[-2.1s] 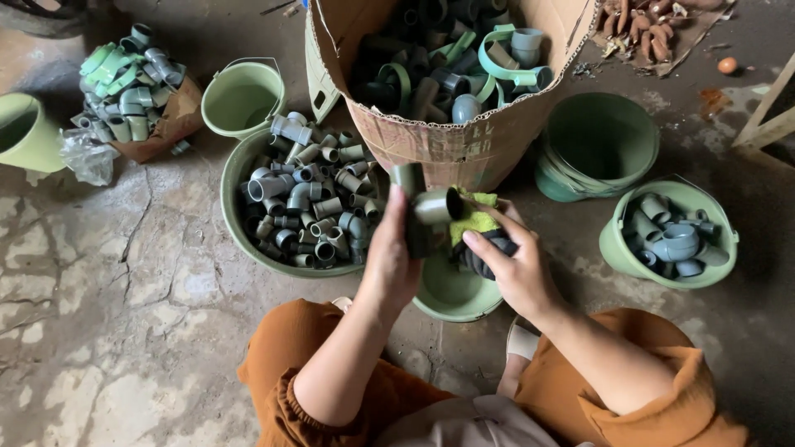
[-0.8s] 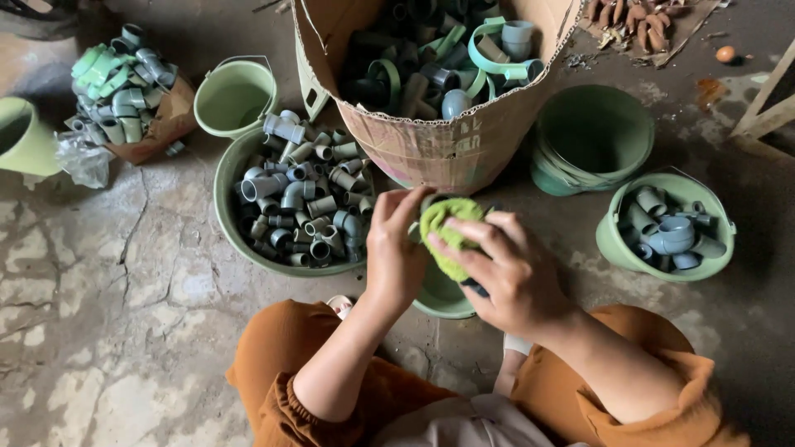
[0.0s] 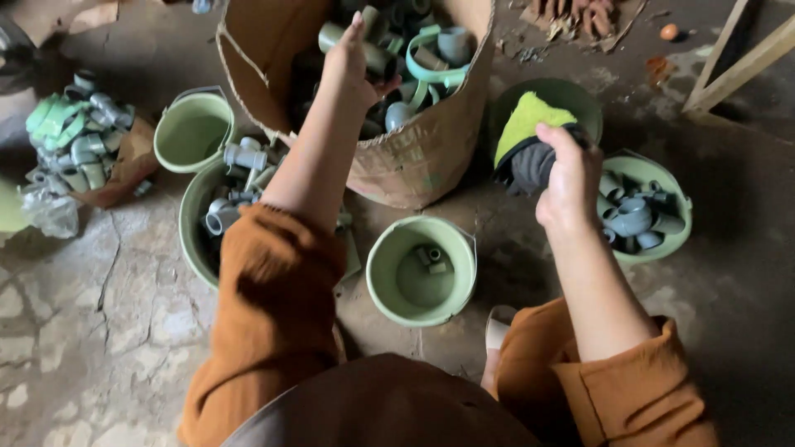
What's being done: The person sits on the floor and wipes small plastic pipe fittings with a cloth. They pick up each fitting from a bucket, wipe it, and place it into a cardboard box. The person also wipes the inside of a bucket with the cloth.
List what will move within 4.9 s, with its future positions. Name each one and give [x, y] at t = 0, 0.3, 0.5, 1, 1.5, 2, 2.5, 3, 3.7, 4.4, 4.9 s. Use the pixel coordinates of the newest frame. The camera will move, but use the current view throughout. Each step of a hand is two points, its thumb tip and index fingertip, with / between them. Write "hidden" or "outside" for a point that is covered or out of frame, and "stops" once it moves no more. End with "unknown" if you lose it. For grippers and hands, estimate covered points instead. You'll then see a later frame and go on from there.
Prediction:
lime green and dark grey cloth: [534, 143] [545, 133] [550, 135] [560, 146] [531, 153] [481, 176] [435, 189] [419, 208] [409, 221] [411, 228] [433, 220]
small grey-green threaded pipe fitting: [434, 256] [434, 256] [434, 256] [432, 262] [430, 267] [433, 201] [405, 210] [372, 206] [399, 234] [366, 191] [391, 215]
left hand: [359, 9]/[362, 34] outside [514, 160]/[519, 178] [446, 275]/[439, 259] [423, 266]/[423, 268] [429, 218]/[422, 207] [407, 238]/[385, 212] [375, 226]/[354, 206] [410, 250]/[398, 216] [354, 209]/[363, 204] [384, 240]/[365, 210]
right hand: [541, 127]/[547, 117] [551, 116]/[557, 105] [564, 122]/[566, 116] [574, 132]/[580, 123] [537, 142]/[546, 146] [463, 155]/[490, 147] [430, 204]/[423, 171] [420, 225]/[402, 200] [415, 246]/[381, 226] [426, 252]/[396, 238] [435, 228]/[427, 201]

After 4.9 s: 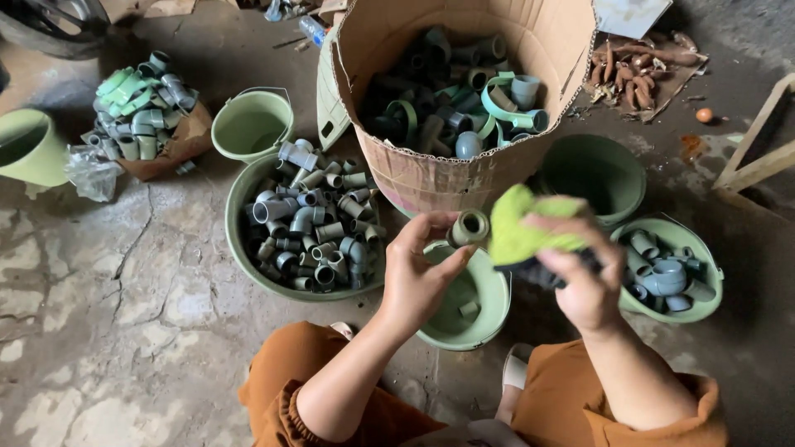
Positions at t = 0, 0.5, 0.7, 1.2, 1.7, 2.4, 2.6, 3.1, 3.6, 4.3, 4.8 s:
lime green and dark grey cloth: [537, 236] [535, 232] [512, 238] [489, 237] [496, 241] [500, 244] [502, 244] [497, 246] [492, 247] [497, 250] [482, 282]
small grey-green threaded pipe fitting: [468, 228] [488, 232] [476, 220] [452, 222] [453, 217] [462, 218] [468, 226] [456, 219] [454, 221] [458, 221] [409, 202]
left hand: [472, 249]/[458, 218] [500, 256]/[485, 224] [485, 243]/[469, 213] [475, 238]/[462, 214] [455, 225]/[450, 205] [460, 223]/[458, 197] [462, 221]/[467, 196] [471, 232]/[457, 211] [468, 238]/[448, 210] [456, 227]/[450, 204] [422, 215]/[401, 187]
right hand: [539, 243]/[533, 217] [539, 230]/[534, 193] [512, 238]/[509, 195] [471, 260]/[473, 220] [486, 262]/[479, 222] [492, 254]/[488, 224] [499, 241]/[493, 238] [483, 257]/[481, 220] [481, 258]/[480, 225] [472, 255]/[474, 226] [476, 294]/[468, 276]

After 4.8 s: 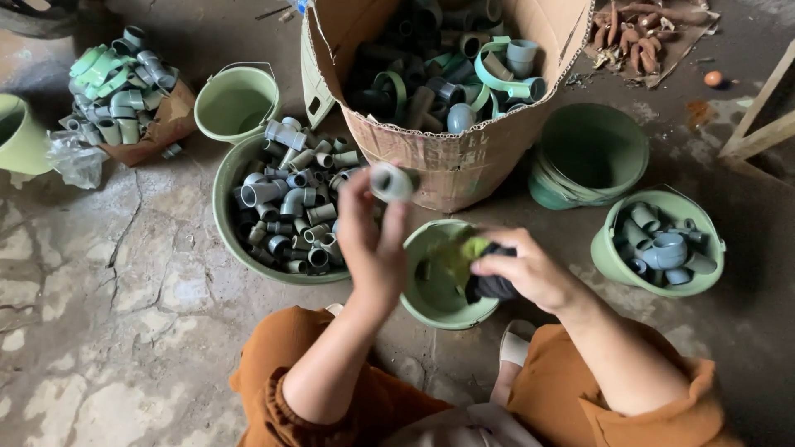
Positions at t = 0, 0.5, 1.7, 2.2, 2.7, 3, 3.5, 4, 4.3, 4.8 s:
lime green and dark grey cloth: [472, 263] [535, 180] [569, 177] [592, 172] [506, 193] [463, 211] [478, 216] [478, 218] [465, 230] [472, 222]
small grey-green threaded pipe fitting: [390, 183] [439, 105] hidden hidden hidden hidden hidden hidden hidden hidden
small grey-green pipe coupling: [465, 288] [465, 288] hidden [507, 247] [469, 198] [433, 186] [442, 198] [445, 201] [423, 207] [436, 207]
left hand: [404, 197]/[380, 167] [437, 93]/[442, 101] [464, 297]/[459, 293] [504, 250]/[502, 254] [482, 211]/[472, 183] [435, 199]/[434, 180] [447, 216]/[440, 189] [448, 220]/[437, 186] [415, 206]/[414, 195] [445, 217]/[434, 202]
right hand: [466, 276]/[457, 258] [532, 168]/[538, 166] [560, 164]/[573, 154] [585, 153]/[607, 151] [491, 183]/[502, 177] [458, 230]/[447, 201] [463, 229]/[457, 196] [445, 240]/[467, 186] [449, 255]/[447, 224] [457, 244]/[458, 190]

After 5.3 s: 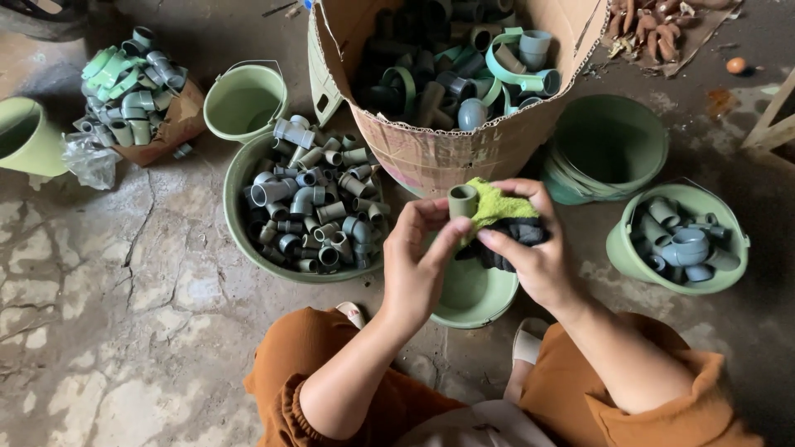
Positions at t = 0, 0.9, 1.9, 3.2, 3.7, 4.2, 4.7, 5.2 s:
lime green and dark grey cloth: [503, 219] [495, 218] [514, 219] [492, 234] [574, 168] [593, 154] [626, 162] [609, 162]
small grey-green pipe coupling: [462, 204] [455, 206] [470, 222] hidden [469, 214] hidden hidden hidden
left hand: [469, 222]/[452, 202] [465, 224]/[440, 208] [474, 226]/[473, 208] [462, 239]/[462, 205] [456, 186]/[463, 196] unknown
right hand: [471, 234]/[492, 184] [483, 238]/[482, 214] [493, 233]/[501, 208] [493, 252]/[482, 218] [550, 165]/[569, 148] [586, 146]/[600, 140] [620, 154]/[636, 148] [598, 157]/[613, 147]

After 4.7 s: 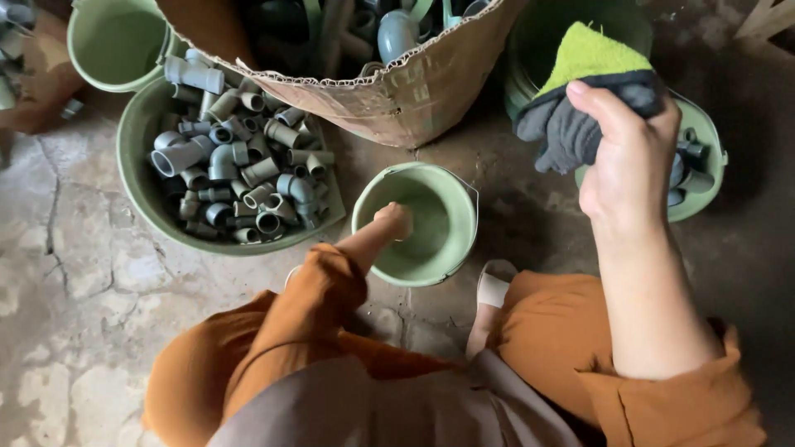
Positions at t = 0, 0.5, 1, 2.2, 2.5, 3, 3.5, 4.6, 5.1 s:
lime green and dark grey cloth: [584, 97] [563, 96] [541, 113] [434, 177] [417, 205] [375, 243] [406, 212] [401, 237] [409, 217]
small grey-beige pipe coupling: hidden hidden hidden [384, 184] [383, 191] [356, 172] [377, 179] [377, 183] [368, 181]
left hand: [408, 221]/[406, 222] [408, 231]/[409, 229] [433, 184]/[417, 185] [359, 210]/[367, 205] [359, 232]/[360, 203] [333, 210]/[334, 200] [363, 227]/[353, 204] [363, 230]/[346, 199] [367, 224]/[350, 198]
right hand: [576, 86]/[598, 75] [550, 90]/[568, 75] [524, 105]/[557, 82] [413, 199]/[405, 165] [396, 216]/[397, 191] [372, 251]/[337, 230] [409, 224]/[374, 200] [361, 236]/[384, 248] [371, 229]/[391, 205]

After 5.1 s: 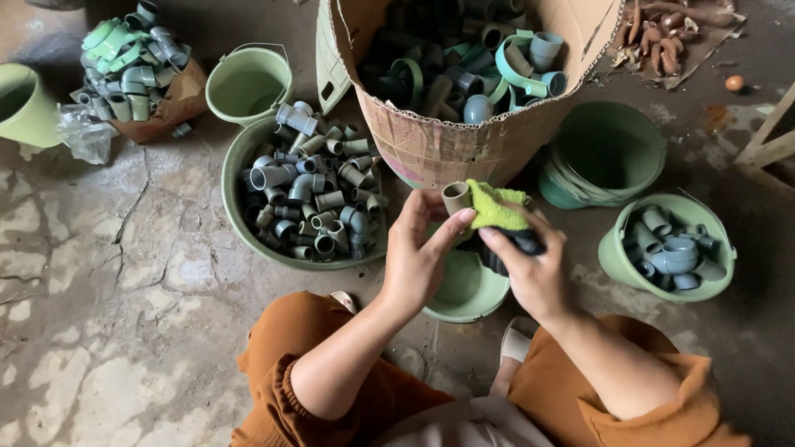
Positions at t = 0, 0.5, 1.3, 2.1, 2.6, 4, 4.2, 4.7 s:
lime green and dark grey cloth: [502, 220] [495, 220] [519, 218] [514, 224] [527, 189] [555, 198] [565, 195] [568, 198]
small grey-beige pipe coupling: [457, 201] [451, 202] [464, 213] [480, 272] hidden hidden hidden hidden
small light green bucket: [458, 269] [458, 269] [458, 269] [458, 269] [458, 269] [472, 273] [465, 271] [479, 292]
left hand: [476, 215]/[459, 200] [471, 213]/[463, 197] [450, 218]/[457, 186] [480, 287]/[479, 275] [520, 52]/[529, 50] [451, 325]/[457, 329] [447, 348]/[451, 355] [436, 437]/[449, 424]
right hand: [473, 224]/[487, 211] [467, 235]/[478, 197] [500, 239]/[501, 204] [513, 242]/[515, 235] [523, 200]/[527, 195] [551, 208]/[554, 199] [560, 206]/[563, 192] [565, 203]/[569, 191]

